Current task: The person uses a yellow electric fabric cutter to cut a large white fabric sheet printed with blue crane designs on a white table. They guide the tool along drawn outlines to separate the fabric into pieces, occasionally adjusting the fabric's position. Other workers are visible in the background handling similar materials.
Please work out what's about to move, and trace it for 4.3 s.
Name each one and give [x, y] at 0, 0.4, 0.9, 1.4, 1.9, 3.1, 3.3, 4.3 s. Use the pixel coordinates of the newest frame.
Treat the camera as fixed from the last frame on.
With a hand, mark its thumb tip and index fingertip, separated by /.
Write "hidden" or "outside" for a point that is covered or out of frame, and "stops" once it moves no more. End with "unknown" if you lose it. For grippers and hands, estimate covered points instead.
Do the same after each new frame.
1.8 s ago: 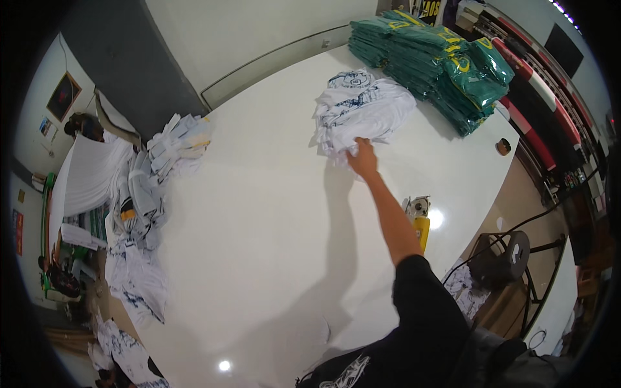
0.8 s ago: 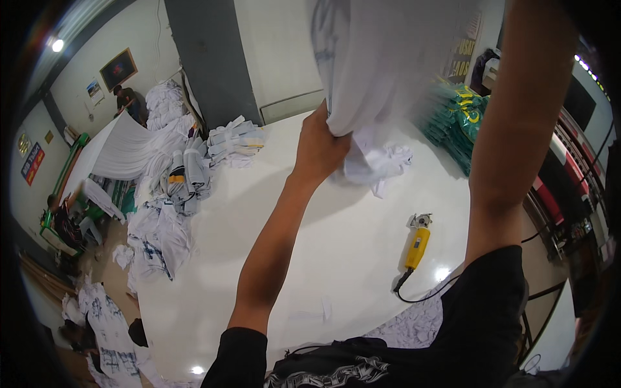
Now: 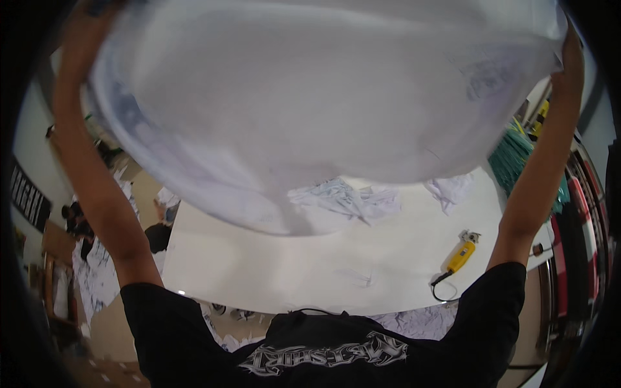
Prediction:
white fabric sheet with blue cranes and round logo: [315, 112] [299, 212] [306, 232] [302, 238] [297, 233] [347, 187] [335, 103] [356, 197]
left hand: [135, 39]/[130, 28] [180, 167]/[181, 148] [275, 265]/[276, 257] [322, 238]/[320, 228] [343, 220]/[339, 202] [186, 123]/[180, 120] [130, 83]/[122, 77] [243, 283]/[235, 276]

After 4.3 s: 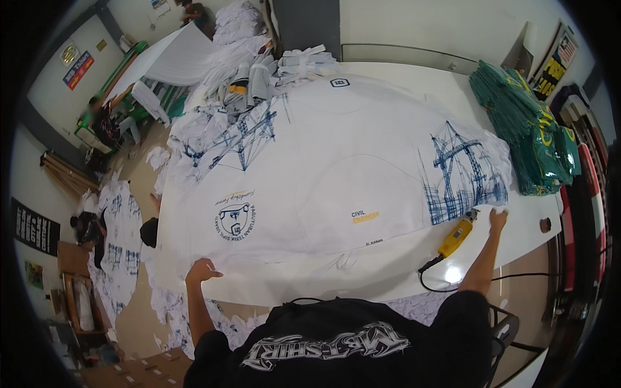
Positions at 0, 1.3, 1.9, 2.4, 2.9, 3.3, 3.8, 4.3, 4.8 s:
yellow electric fabric cutter: [456, 236] [410, 286] [332, 300] [331, 280] [324, 263] [317, 246] [315, 230] [319, 217] [327, 209]
white fabric sheet with blue cranes and round logo: [335, 170] [311, 196] [290, 209] [291, 211] [288, 208] [285, 205] stops
left hand: [219, 274]/[211, 268] [348, 302]/[356, 289] [275, 276]/[254, 247] [275, 278]/[255, 247] unknown
right hand: [493, 207]/[505, 208] [413, 291]/[412, 282] [335, 318]/[351, 301] [333, 297]/[349, 279] [326, 280]/[340, 262] [315, 263]/[329, 251] [309, 246]/[325, 238] [308, 231]/[326, 225] [315, 221]/[333, 217]

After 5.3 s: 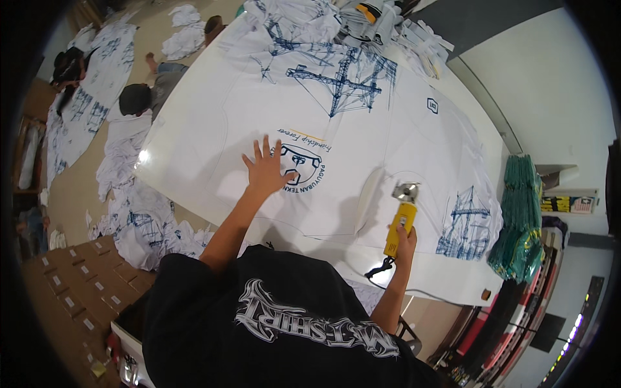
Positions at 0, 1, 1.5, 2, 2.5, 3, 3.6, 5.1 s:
yellow electric fabric cutter: [403, 220] [391, 244] [388, 222] [393, 198] [400, 159] [404, 124] [405, 93] [458, 258]
white fabric sheet with blue cranes and round logo: [340, 150] [364, 175] [361, 172] [359, 170] [358, 162] hidden hidden [382, 135]
left hand: [296, 177]/[277, 142] [304, 225]/[294, 175] unknown
right hand: [399, 225]/[400, 224] [384, 259]/[399, 250] [378, 236]/[394, 230] [383, 213]/[398, 209] [392, 171]/[405, 169] [398, 134]/[410, 133] [400, 100]/[412, 101] [456, 260]/[460, 255]

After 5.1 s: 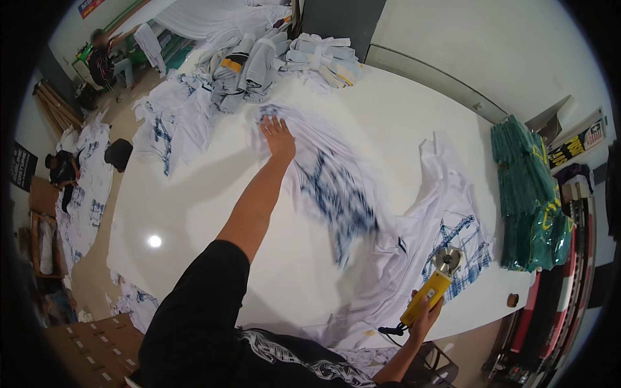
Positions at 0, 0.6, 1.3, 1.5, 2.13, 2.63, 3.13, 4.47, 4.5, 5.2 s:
yellow electric fabric cutter: [430, 293] [357, 307] [297, 357] [289, 364] [291, 348] [296, 316] [304, 269] [337, 214] [338, 220] [330, 204]
white fabric sheet with blue cranes and round logo: [320, 175] [275, 176] [234, 231] [234, 239] [233, 237] [233, 236] [231, 232] [233, 226] [234, 228] [235, 231]
left hand: [301, 141]/[287, 121] [222, 245]/[221, 220] [224, 305]/[223, 263] [221, 306]/[222, 264] unknown
right hand: [425, 298]/[435, 288] [348, 321]/[364, 310] [288, 368]/[310, 361] [280, 375]/[302, 370] [281, 359]/[301, 354] [287, 329]/[306, 324] [296, 284]/[313, 278] [331, 231]/[348, 223] [332, 236]/[349, 227] [339, 222]/[345, 201]

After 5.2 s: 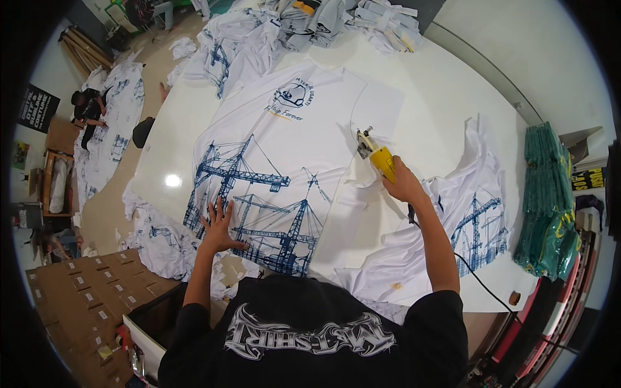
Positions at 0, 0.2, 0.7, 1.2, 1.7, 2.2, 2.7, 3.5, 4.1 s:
yellow electric fabric cutter: [380, 160] [380, 158] [374, 148] [371, 130] [379, 110] [397, 92] [388, 230] [322, 280] [319, 266]
white fabric sheet with blue cranes and round logo: [277, 173] [277, 174] [279, 176] [275, 174] [273, 172] [274, 169] [253, 160] [242, 174] [240, 175]
right hand: [387, 180]/[395, 160] [387, 178]/[394, 158] [375, 166]/[387, 152] [364, 144]/[381, 139] [368, 117]/[390, 116] [386, 95]/[407, 99] [382, 235]/[393, 232] [313, 297]/[336, 287] [308, 280]/[329, 272]

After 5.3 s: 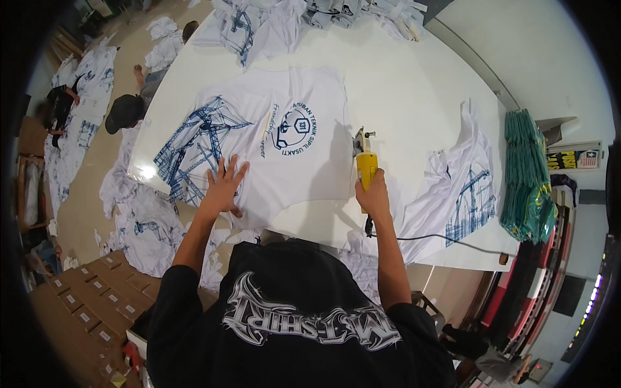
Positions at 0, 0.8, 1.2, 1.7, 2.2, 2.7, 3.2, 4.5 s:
yellow electric fabric cutter: [366, 166] [368, 172] [365, 166] [358, 147] [356, 128] [365, 132] [363, 123] [347, 81]
left hand: [236, 219]/[246, 164] [223, 219]/[238, 164] [224, 220]/[238, 164] [227, 220]/[240, 165] stops
right hand: [359, 181]/[376, 174] [372, 190]/[382, 170] [367, 185]/[377, 168] [354, 162]/[368, 153] [349, 142]/[366, 137] [360, 146]/[376, 138] [361, 137]/[375, 127] [349, 94]/[360, 83]

